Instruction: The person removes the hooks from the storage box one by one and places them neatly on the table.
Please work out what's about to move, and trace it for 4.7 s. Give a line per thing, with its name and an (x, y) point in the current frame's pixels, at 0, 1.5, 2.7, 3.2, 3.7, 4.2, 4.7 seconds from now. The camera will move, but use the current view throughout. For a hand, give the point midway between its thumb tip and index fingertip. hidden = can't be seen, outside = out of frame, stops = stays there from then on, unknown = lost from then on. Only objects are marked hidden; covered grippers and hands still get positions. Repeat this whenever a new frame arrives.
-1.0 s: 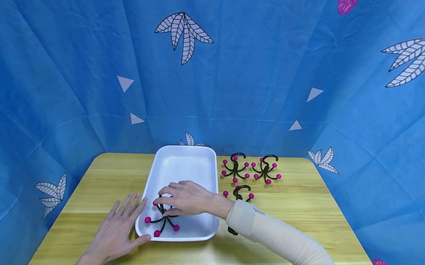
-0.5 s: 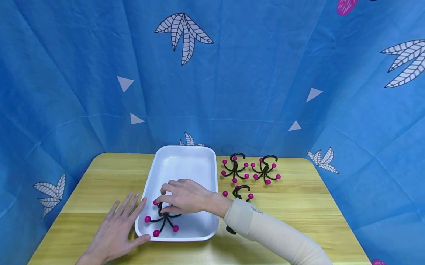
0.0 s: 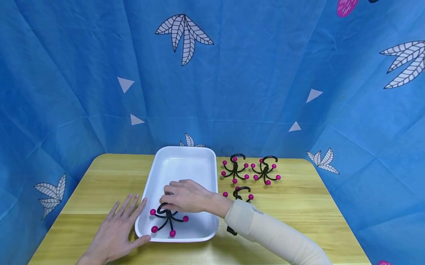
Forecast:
black multi-prong hook with pink ball tips: (169, 216) (185, 206) (224, 223) (248, 219) (265, 212) (271, 204) (274, 202)
right hand: (165, 206) (187, 198) (229, 215) (254, 214) (271, 206) (279, 197) (280, 193)

